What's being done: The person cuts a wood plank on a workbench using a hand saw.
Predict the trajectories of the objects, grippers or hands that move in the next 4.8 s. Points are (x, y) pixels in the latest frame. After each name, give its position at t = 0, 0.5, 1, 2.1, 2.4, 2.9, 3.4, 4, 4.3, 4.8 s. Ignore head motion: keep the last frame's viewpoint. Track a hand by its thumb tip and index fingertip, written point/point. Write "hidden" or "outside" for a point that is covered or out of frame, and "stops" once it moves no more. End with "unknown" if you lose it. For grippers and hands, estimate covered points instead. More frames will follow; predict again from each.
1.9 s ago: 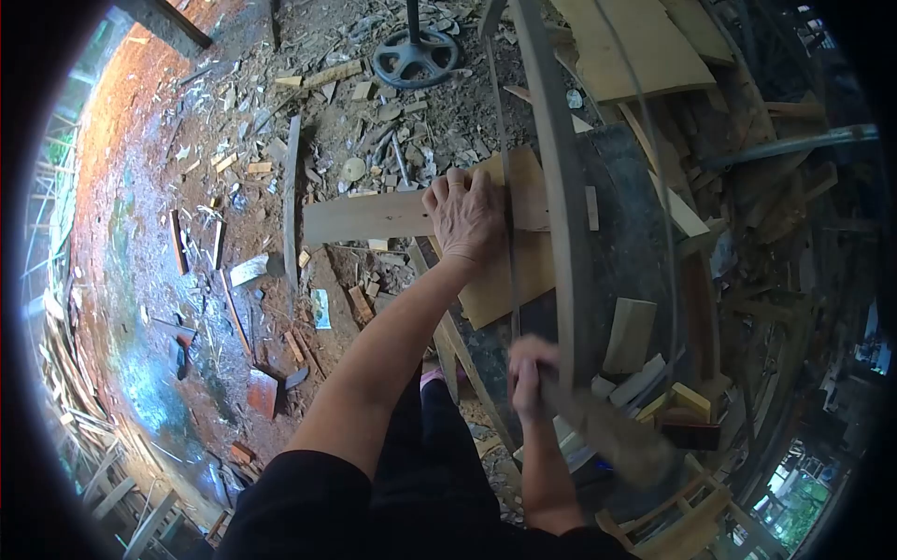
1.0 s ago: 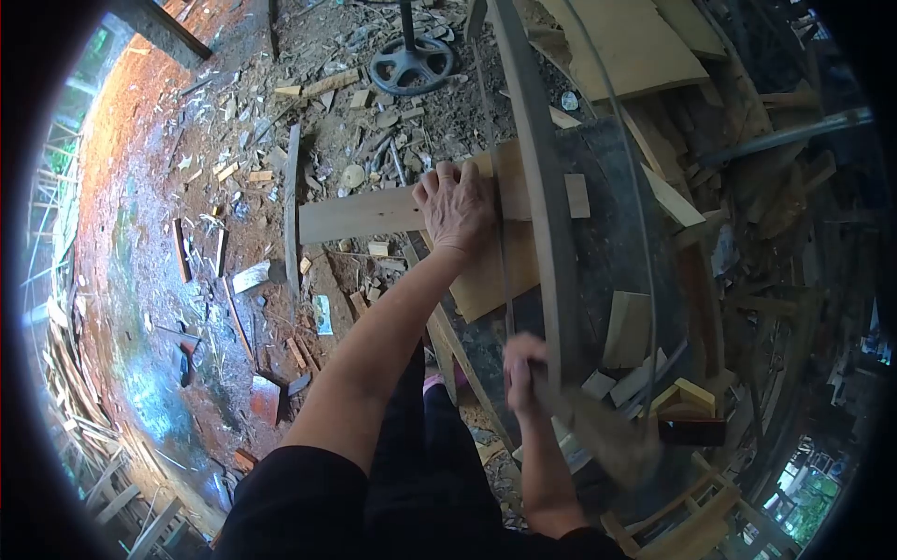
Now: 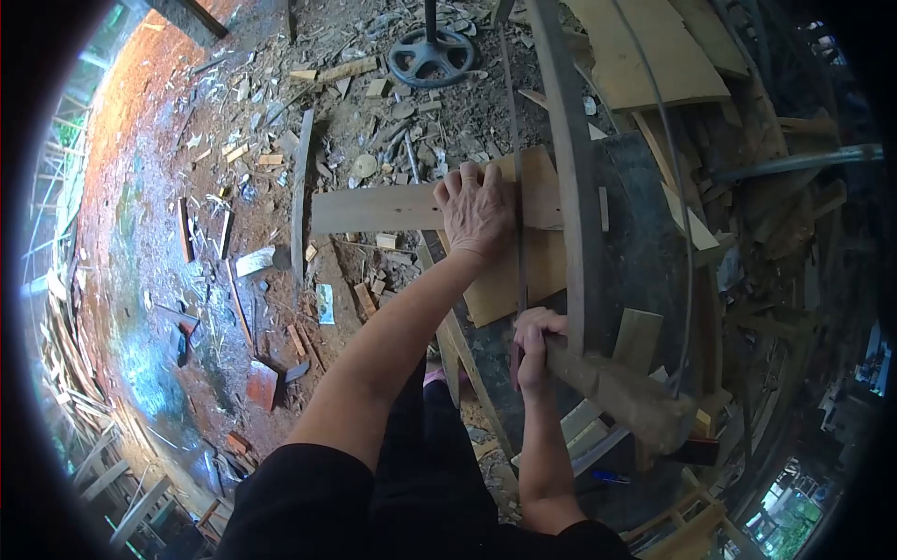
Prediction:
wooden frame saw: (582, 210) (559, 231) (571, 230) (579, 236) (583, 226) (583, 227) (550, 214) (573, 208) (602, 198) (671, 220)
long wooden plank: (446, 207) (450, 204) (449, 202) (445, 203) (444, 203) (442, 201) (452, 214) (462, 208) (466, 236) (492, 237)
left hand: (502, 184)/(495, 177) (501, 188)/(494, 174) (499, 179)/(495, 174) (499, 180)/(492, 175) (500, 179)/(492, 176) (499, 178)/(492, 174) (503, 197)/(496, 187) (510, 192)/(499, 182) (521, 253)/(514, 205) (510, 270)/(508, 215)
right hand: (526, 334)/(527, 340) (516, 364)/(521, 370) (522, 374)/(526, 376) (520, 385)/(521, 388) (523, 373)/(526, 375) (525, 383)/(527, 386) (506, 358)/(511, 356) (537, 343)/(543, 347) (577, 359)/(569, 368) (628, 383)/(627, 390)

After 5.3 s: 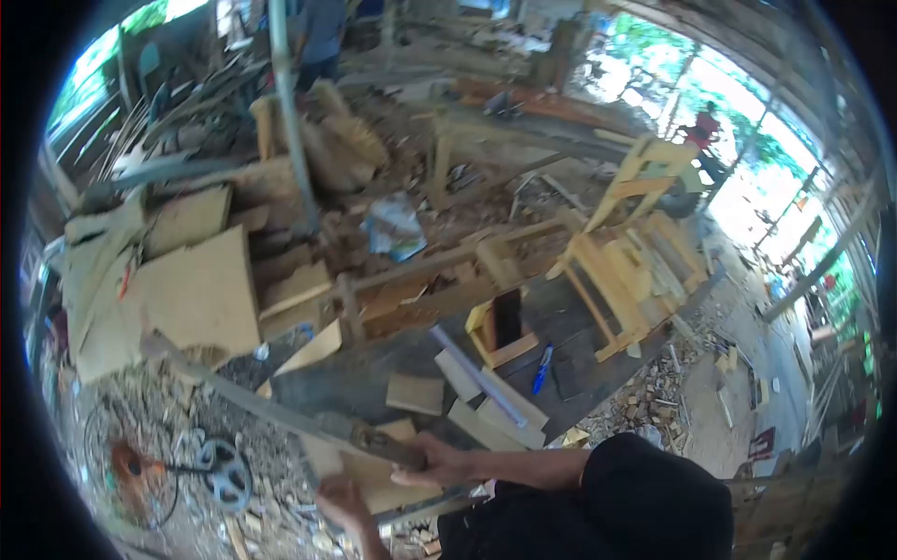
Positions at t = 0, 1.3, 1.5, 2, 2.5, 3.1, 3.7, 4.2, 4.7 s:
wooden frame saw: (287, 417) (373, 386) (370, 394) (374, 393) (459, 427) (424, 391) (441, 418) (372, 383) (344, 386)
square wooden board: (385, 469) (381, 463) (377, 461) (383, 494) (582, 365) (652, 275) (640, 266) stops
left hand: (355, 484)/(325, 482) (355, 499)/(363, 494) (351, 495)/(358, 488) (357, 527)/(351, 520) (575, 439)/(502, 405) (648, 235)/(639, 240) (650, 285)/(635, 285) (389, 500)/(389, 498) (363, 481)/(330, 476)
right hand: (393, 475)/(406, 472) (451, 435)/(460, 435) (456, 438)/(461, 434) (466, 432)/(459, 422) (472, 439)/(464, 433) (490, 440)/(469, 420) (517, 437)/(492, 431) (468, 419)/(473, 419) (461, 435)/(464, 437)

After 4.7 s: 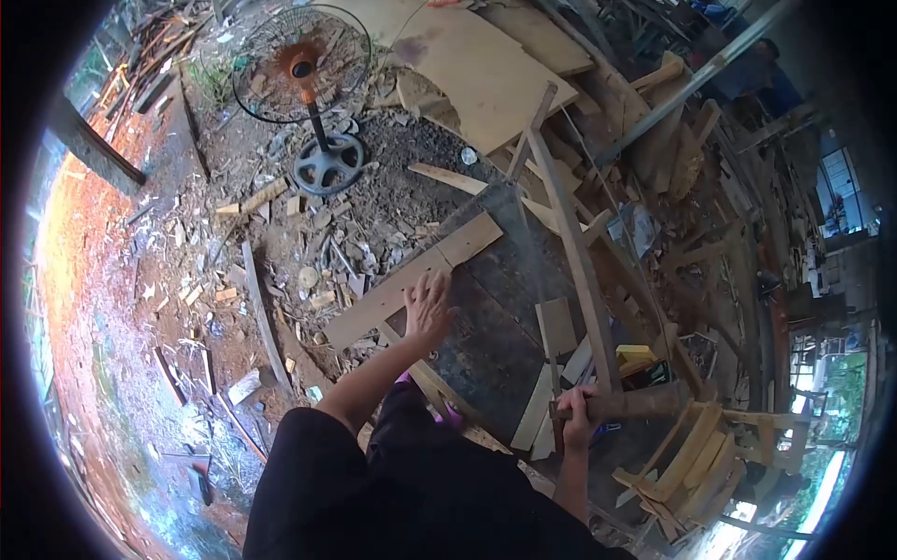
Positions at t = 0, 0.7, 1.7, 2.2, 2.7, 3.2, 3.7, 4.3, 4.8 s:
wooden frame saw: (577, 266) (573, 257) (513, 233) (491, 246) (470, 239) (466, 230) (479, 230) (467, 232) (481, 231)
long wooden plank: (415, 280) (421, 269) (421, 257) (432, 257) stops
left hand: (452, 311)/(444, 277) (443, 277)/(430, 241) (437, 231)/(430, 240) (437, 239)/(429, 240) (437, 242)/(424, 248) (431, 242)/(421, 248) (424, 245)/(417, 247) (431, 238)/(421, 247) (432, 237)/(421, 248)
right hand: (575, 391)/(574, 395) (569, 391)/(572, 391) (528, 356)/(525, 364) (498, 375)/(500, 377) (497, 375)/(499, 376) (504, 370)/(495, 372) (500, 367)/(519, 356) (486, 370)/(494, 361) (504, 370)/(514, 363)

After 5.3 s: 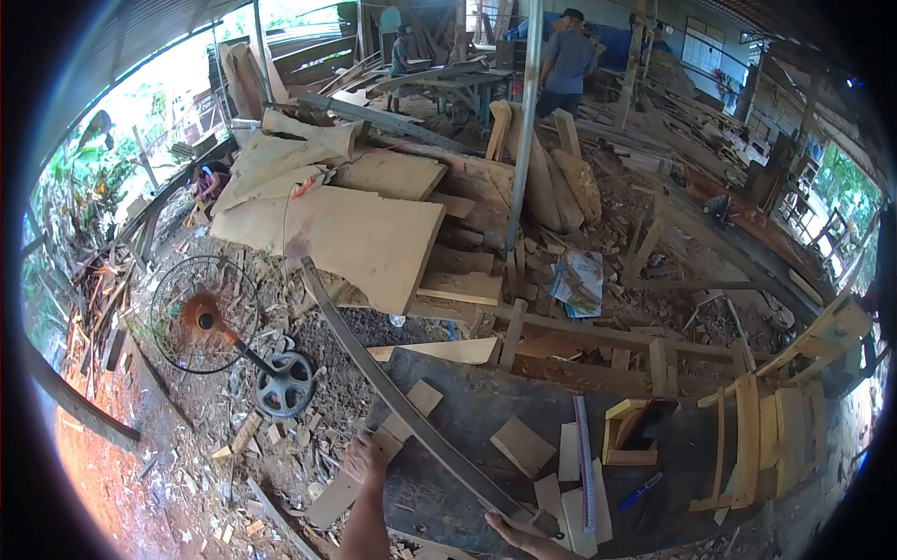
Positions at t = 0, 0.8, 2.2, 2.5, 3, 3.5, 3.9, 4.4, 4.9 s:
wooden frame saw: (398, 403) (440, 420) (422, 424) (415, 425) (409, 418) (402, 418) (391, 407) (373, 410) (373, 409)
long wooden plank: (376, 451) (373, 460) (359, 445) (358, 444) (355, 443) (356, 441) (360, 439) stops
left hand: (360, 432)/(363, 444) (372, 438)/(365, 439) (363, 423)/(362, 424) stops
right hand: (491, 521)/(494, 515) (491, 512)/(495, 517) (477, 502)/(481, 503) (482, 505)/(486, 509) (475, 504)/(477, 507) (463, 497)/(468, 501) (462, 497)/(468, 502) (456, 498)/(461, 504) (475, 489)/(468, 494)

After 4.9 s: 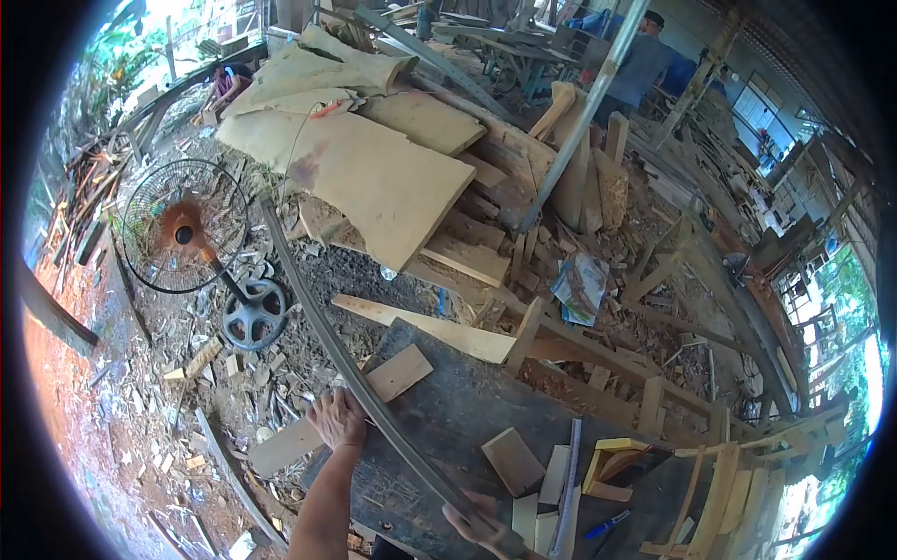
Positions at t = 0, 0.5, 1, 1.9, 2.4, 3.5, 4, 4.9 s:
wooden frame saw: (357, 385) (374, 390) (371, 388) (373, 383) (393, 382) (360, 362) (343, 364) (355, 368)
right hand: (455, 497)/(446, 500) (449, 507)/(450, 509) (459, 499)/(456, 509) (446, 491)/(447, 497) (443, 498)/(444, 502) (410, 470)/(412, 475) (432, 472)/(426, 476) (433, 502)/(433, 498)

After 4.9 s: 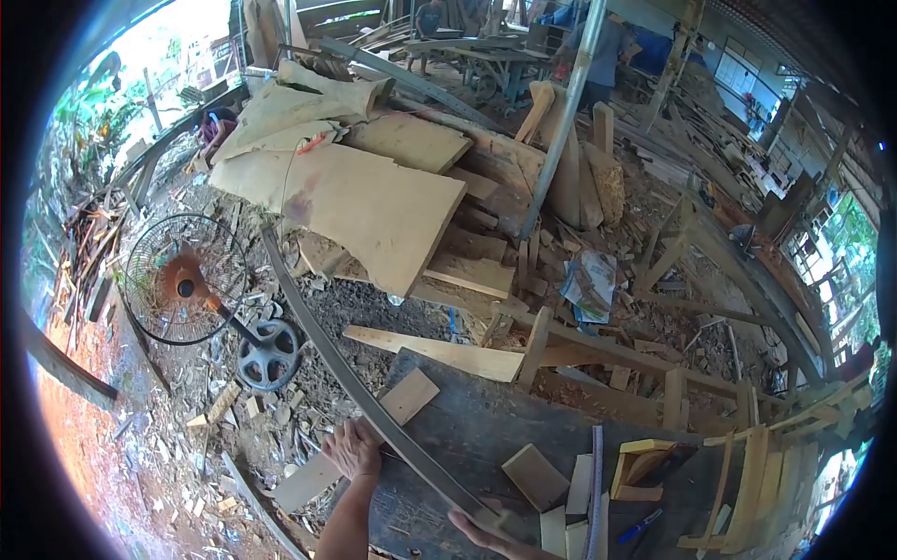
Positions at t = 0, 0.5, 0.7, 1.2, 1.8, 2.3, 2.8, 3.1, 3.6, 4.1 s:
wooden frame saw: (364, 403) (351, 402) (368, 413) (392, 419) (396, 413) (352, 392) (334, 390) (329, 400) (327, 430) (399, 425)
right hand: (457, 526)/(456, 523) (433, 506)/(434, 503) (455, 508)/(454, 515) (456, 518)/(460, 524) (458, 516)/(461, 521) (433, 487)/(427, 486) (421, 499)/(419, 491) (419, 518)/(428, 506) (417, 498)/(430, 499) (460, 516)/(463, 516)

